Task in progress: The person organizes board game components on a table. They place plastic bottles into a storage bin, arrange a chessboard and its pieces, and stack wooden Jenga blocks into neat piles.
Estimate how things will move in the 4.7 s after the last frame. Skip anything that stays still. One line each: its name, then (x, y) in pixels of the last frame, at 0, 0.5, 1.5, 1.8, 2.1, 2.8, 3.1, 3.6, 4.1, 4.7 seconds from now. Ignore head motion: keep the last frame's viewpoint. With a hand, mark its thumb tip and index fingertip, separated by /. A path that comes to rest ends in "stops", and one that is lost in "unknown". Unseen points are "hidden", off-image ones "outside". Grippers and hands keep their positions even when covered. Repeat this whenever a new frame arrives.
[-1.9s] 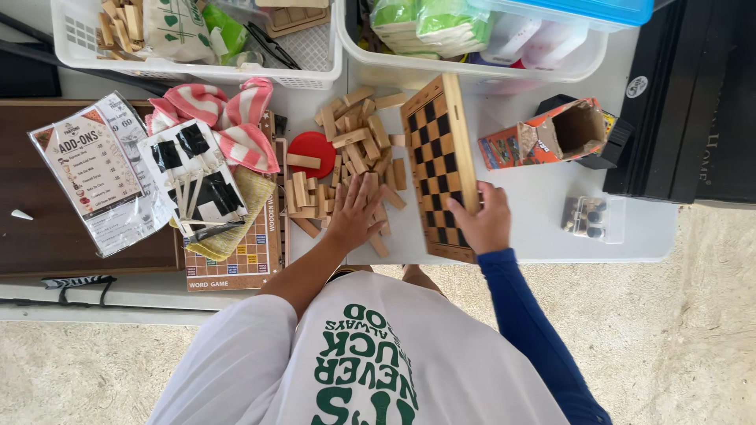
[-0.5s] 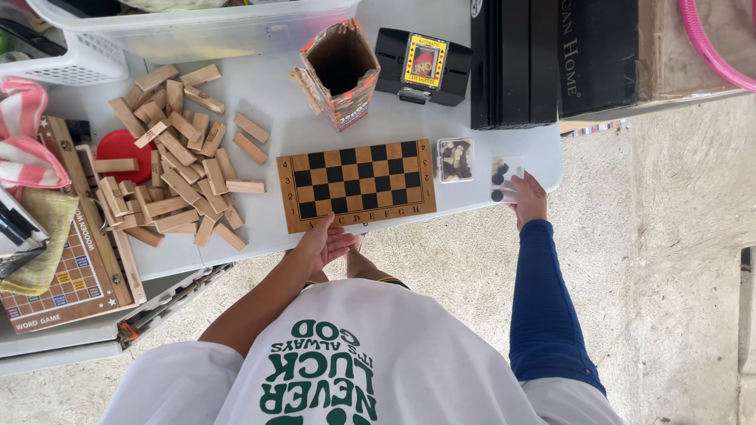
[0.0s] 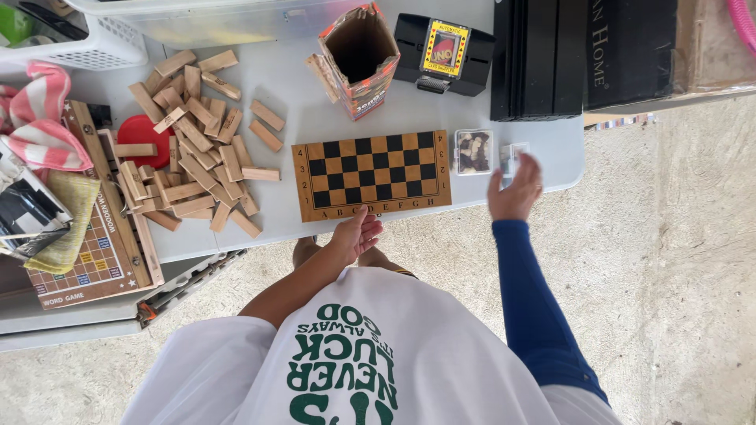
folding wooden chessboard: (372, 175) (379, 175) (373, 175) (376, 174) (383, 156) (382, 166) (382, 163) (382, 166) (387, 167) (381, 164)
left hand: (364, 207)/(374, 219) (386, 219)/(387, 220) (348, 224)/(370, 168) (348, 224)/(370, 167) (341, 196)/(355, 162) (346, 208)/(359, 177) (347, 208)/(360, 175) (351, 211)/(362, 180) (357, 212)/(367, 182) (339, 128)/(340, 114)
right hand: (496, 174)/(513, 162) (432, 205)/(432, 212) (462, 155)/(467, 145) (468, 153)/(475, 147) (519, 146)/(529, 116) (384, 205)/(379, 210) (391, 211)/(386, 207) (394, 210)/(387, 211) (403, 214)/(395, 218) (468, 175)/(505, 158)

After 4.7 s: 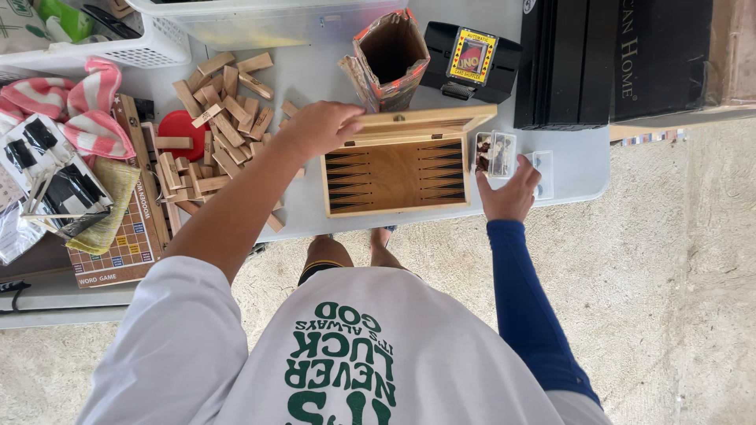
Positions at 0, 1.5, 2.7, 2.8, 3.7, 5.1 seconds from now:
folding wooden chessboard: (398, 163) (392, 149) (405, 150) (408, 160) (397, 177) (404, 178)
small clear chess piece box: (495, 155) (397, 202) (505, 170) (509, 171) (499, 178) (499, 178)
brown and white chess pieces: (487, 156) (401, 171) (401, 171) (401, 171) hidden hidden
left hand: (359, 127)/(361, 114) (388, 187)/(395, 205) (338, 109)/(337, 92) (341, 135)/(341, 129) (376, 232)/(389, 206) (360, 206)/(335, 199)
right hand: (483, 177)/(521, 161) (437, 163)/(435, 169) (474, 180)/(519, 151) (473, 181)/(515, 153) (407, 217)/(405, 195) (419, 201)/(409, 215)

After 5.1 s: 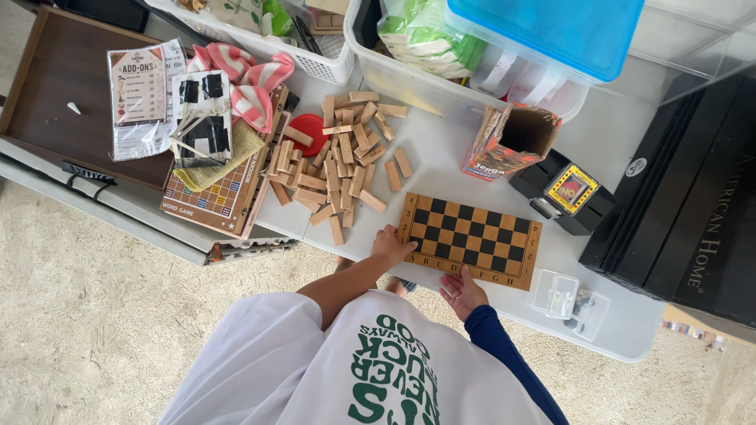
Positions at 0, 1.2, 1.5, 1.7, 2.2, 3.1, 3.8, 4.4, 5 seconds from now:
folding wooden chessboard: (469, 241) (678, 230) (715, 184) (680, 183) (646, 179) (566, 180) stops
round red lid: (307, 135) (307, 135) (307, 135) (307, 135) (307, 135) (307, 135) (317, 138) (303, 94) (226, 143)
white card with black tape: (201, 118) (201, 118) (201, 118) (201, 118) (201, 118) (201, 118) (217, 116) (222, 117) (220, 107)
left hand: (416, 246)/(394, 229) (447, 267)/(438, 257) (436, 254)/(428, 249) (430, 250)/(423, 249) (416, 242)/(414, 243) (239, 169)/(218, 169) (218, 149)/(209, 142) (229, 147)/(205, 131) (212, 145)/(229, 154)
right hand: (466, 266)/(450, 274) (663, 274)/(696, 279) (706, 204)/(730, 206) (672, 195)/(697, 194) (655, 191)/(679, 189) (532, 210)/(550, 198) (349, 169)/(327, 122) (351, 86)/(323, 95) (308, 135)/(313, 147)

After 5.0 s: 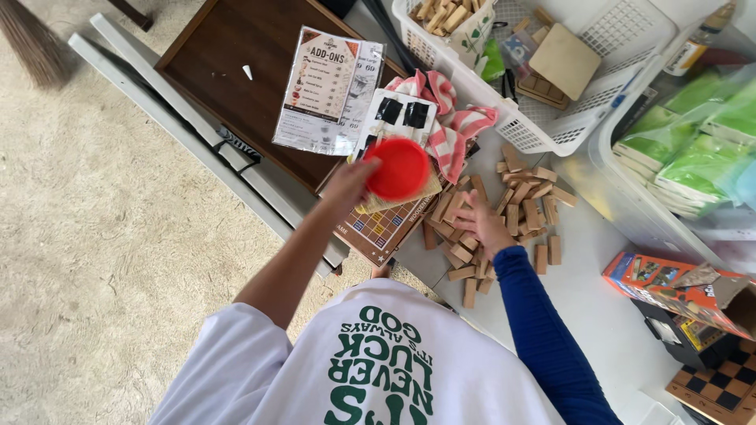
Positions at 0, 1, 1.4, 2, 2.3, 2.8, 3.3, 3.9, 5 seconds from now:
round red lid: (397, 169) (257, 67) stops
white card with black tape: (399, 122) (353, 103) (320, 87) (322, 102) (322, 102) (325, 70) (479, 105) (726, 116) (680, 89)
yellow cloth: (402, 195) (402, 195) (402, 195) (392, 148) (331, 50) (364, 89) stops
pink and white striped cloth: (446, 118) (446, 118) (446, 118) (446, 118) (446, 118) (446, 118) (446, 118) (446, 118) (363, 59)
wooden word game case: (390, 207) (390, 207) (390, 207) (390, 207) (390, 207) (390, 207) (390, 207) (390, 207) (399, 166)
left hand: (376, 160)/(380, 169) (307, 112)/(298, 115) (334, 130)/(295, 90) (366, 140)/(361, 136) (301, 67)/(293, 60) (302, 82)/(298, 70) (424, 94)/(428, 49) outside (299, 48)/(296, 41)
right hand: (477, 193)/(461, 194) (462, 237)/(454, 239) (460, 245)/(451, 247) (451, 243)/(444, 245) (446, 244)/(441, 247) (446, 250)/(441, 251) (500, 248)/(532, 206) (622, 137)/(629, 141) (398, 231)/(401, 238)

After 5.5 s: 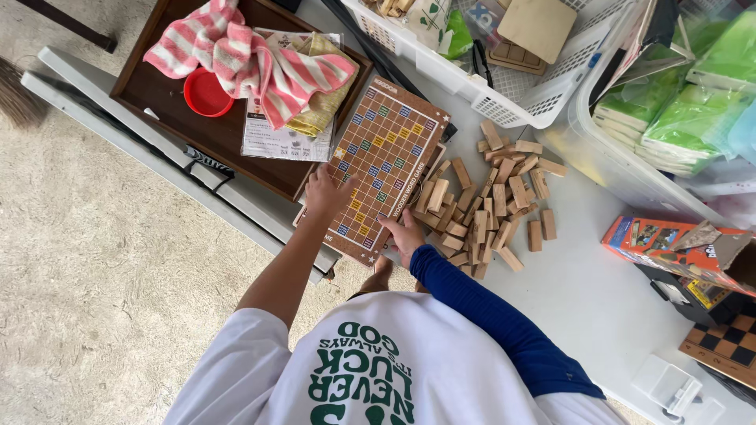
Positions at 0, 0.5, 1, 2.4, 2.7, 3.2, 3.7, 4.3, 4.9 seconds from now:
wooden word game case: (376, 168) (385, 165) (579, 301) (598, 391) (599, 356) (581, 324) (576, 318) (565, 312) (573, 315)
left hand: (356, 181)/(322, 166) (366, 202)/(366, 198) (486, 290)/(481, 269) (522, 375)/(538, 365) (515, 342)/(543, 330) (503, 323)/(523, 311) (486, 318)/(506, 300) (480, 310)/(507, 287) (484, 307)/(510, 289)
right hand: (381, 220)/(394, 206) (427, 263)/(453, 226) (595, 360)/(619, 348) outside (592, 406)/(605, 379) (566, 368)/(572, 347) (570, 370)/(585, 350) (574, 368)/(579, 347) (572, 370)/(578, 348)

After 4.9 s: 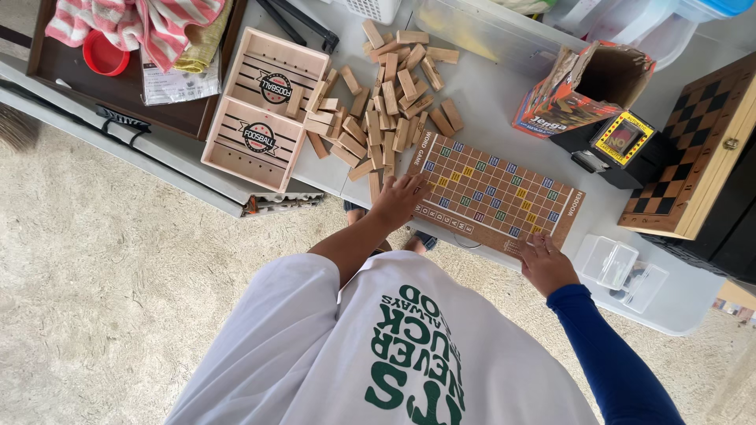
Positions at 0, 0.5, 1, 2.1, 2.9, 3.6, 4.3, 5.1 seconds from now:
wooden word game case: (493, 196) (485, 198) (485, 194) (515, 179) (513, 175) (509, 176) (512, 175) (511, 170)
cream letter tiles: hidden hidden hidden (548, 182) (548, 182) (544, 183) (534, 188) (520, 185)
left hand: (411, 213)/(429, 187) (438, 249)/(450, 234) (457, 243)/(458, 242) (504, 124)/(515, 112) stops
right hand: (521, 263)/(521, 238) (517, 255)/(519, 240) (514, 253)/(549, 229) (479, 216)/(474, 210) (430, 200)/(463, 169) (467, 199)/(491, 173) (475, 187)/(507, 157) (493, 194)/(526, 166)

